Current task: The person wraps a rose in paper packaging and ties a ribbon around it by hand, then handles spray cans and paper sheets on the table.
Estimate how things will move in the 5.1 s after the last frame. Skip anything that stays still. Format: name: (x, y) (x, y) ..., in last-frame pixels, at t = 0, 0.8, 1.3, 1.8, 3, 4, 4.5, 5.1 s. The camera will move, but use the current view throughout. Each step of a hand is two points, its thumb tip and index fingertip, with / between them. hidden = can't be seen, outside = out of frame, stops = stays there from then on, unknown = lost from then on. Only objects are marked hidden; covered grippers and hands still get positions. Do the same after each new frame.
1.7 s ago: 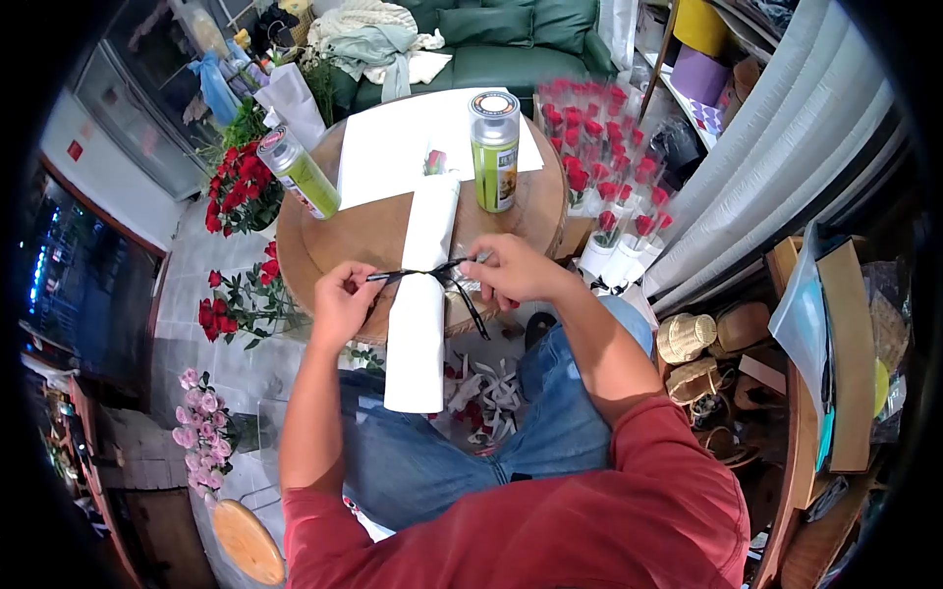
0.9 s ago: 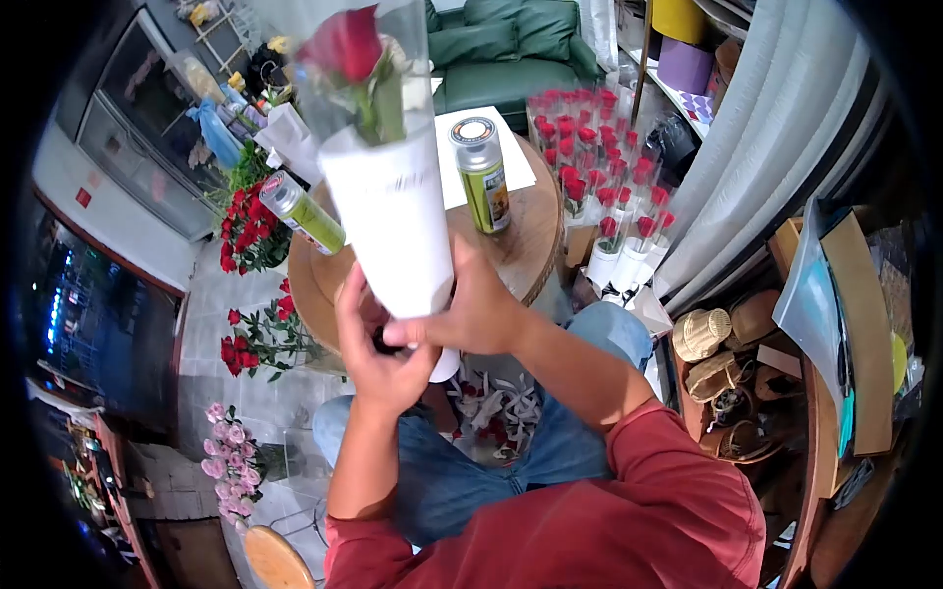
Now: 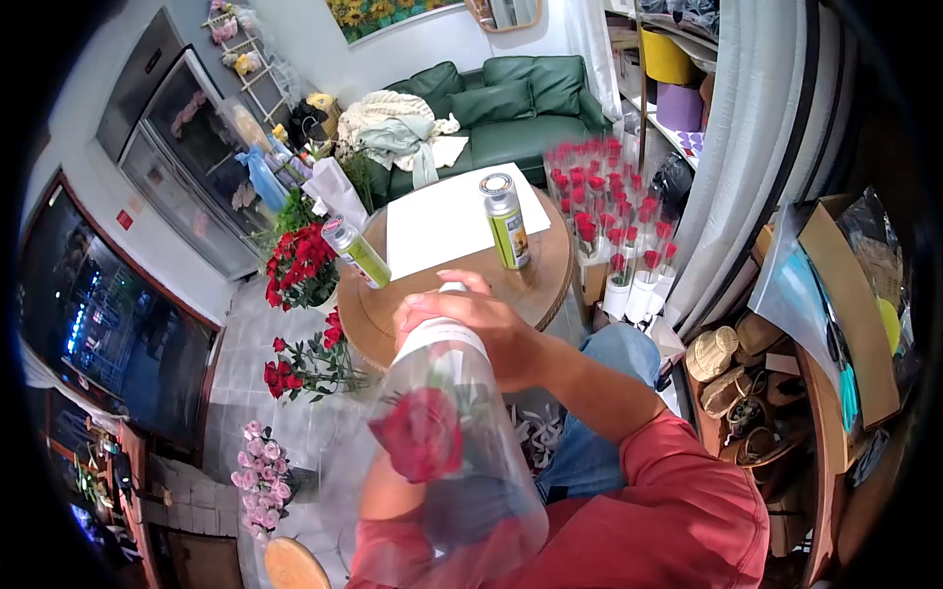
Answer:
red rose in white paper wrap with black ribbon: (442, 368) (350, 371) (292, 376) (317, 392) (448, 242) (427, 238) (425, 246) (422, 246)
left hand: (475, 343)/(437, 302) (430, 338)/(366, 311) (319, 431)/(288, 323) (371, 444)/(339, 335) (382, 2)/(321, 31) (359, 91)/(331, 99) (361, 99)/(337, 112) (368, 72)/(339, 99)
right hand: (433, 385)/(414, 310) (444, 416)/(401, 281) (457, 380)/(446, 311) (454, 411)/(439, 329) (526, 256)/(477, 250) (495, 297)/(501, 270) (434, 298)/(432, 257) (421, 319)/(437, 243)

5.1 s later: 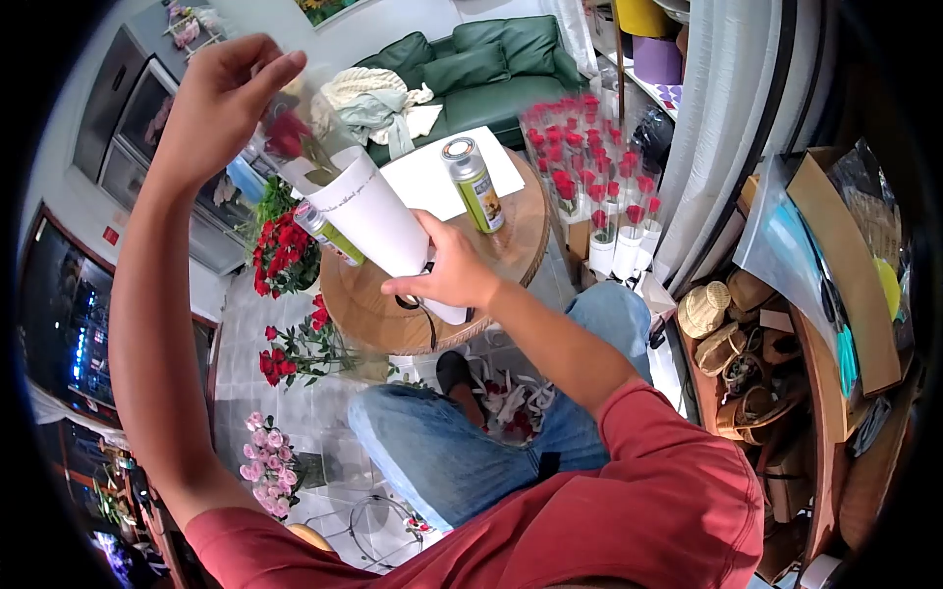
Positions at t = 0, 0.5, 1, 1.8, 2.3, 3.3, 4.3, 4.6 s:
red rose in white paper wrap with black ribbon: (374, 221) (385, 224) (595, 153) (666, 246) (656, 254) (635, 247) hidden hidden
green spray can: (330, 236) (330, 236) (330, 236) (330, 236) (330, 236) (330, 236) (334, 231) (323, 287)
left hand: (296, 60)/(273, 90) (262, 72)/(260, 76) outside (678, 217)/(673, 216) (664, 231)/(664, 226) (558, 384)/(579, 358) (343, 320)/(343, 291) (341, 304)/(304, 300)
right hand: (384, 294)/(396, 215) (397, 302)/(401, 236) (608, 250)/(632, 222) (654, 408)/(658, 412) (649, 413)/(654, 412) (656, 411)/(654, 412) (332, 249)/(349, 205) (331, 314)/(328, 274)

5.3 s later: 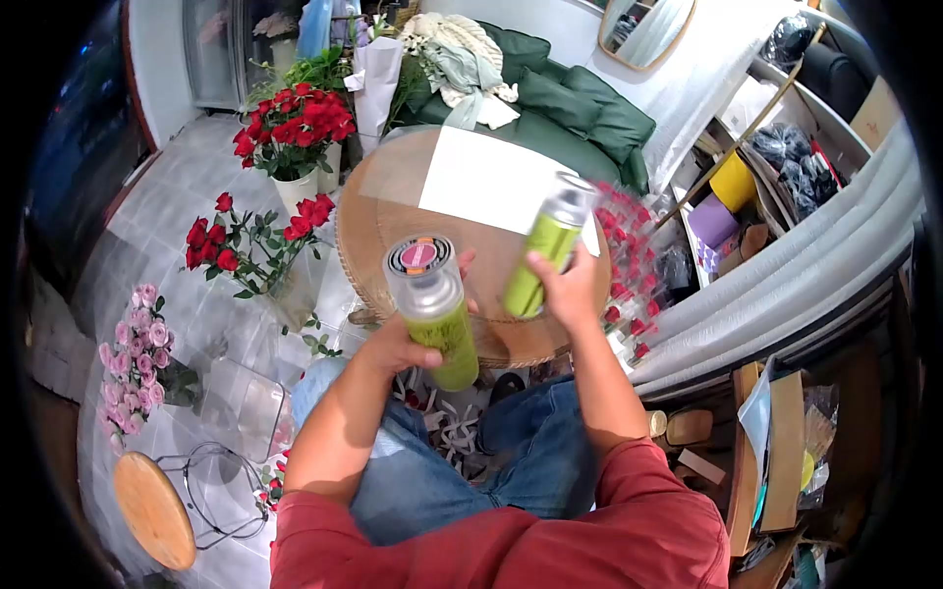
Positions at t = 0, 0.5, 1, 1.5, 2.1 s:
green spray can: (436, 317) (372, 310) (355, 304) (356, 306) (387, 305)
green spray can: (547, 247) (413, 243) (397, 231) (393, 238) (423, 241)
white paper sheet: (501, 184) (513, 188) (515, 194) (515, 212) (514, 268)
left hand: (441, 360)/(464, 282) (342, 343)/(404, 280) (320, 341)/(378, 274) (331, 333)/(379, 266) (376, 341)/(405, 275)
right hand: (526, 254)/(544, 235) (482, 212)/(502, 182) (490, 236)/(503, 228) (504, 252)/(507, 243) (497, 347)/(493, 322)

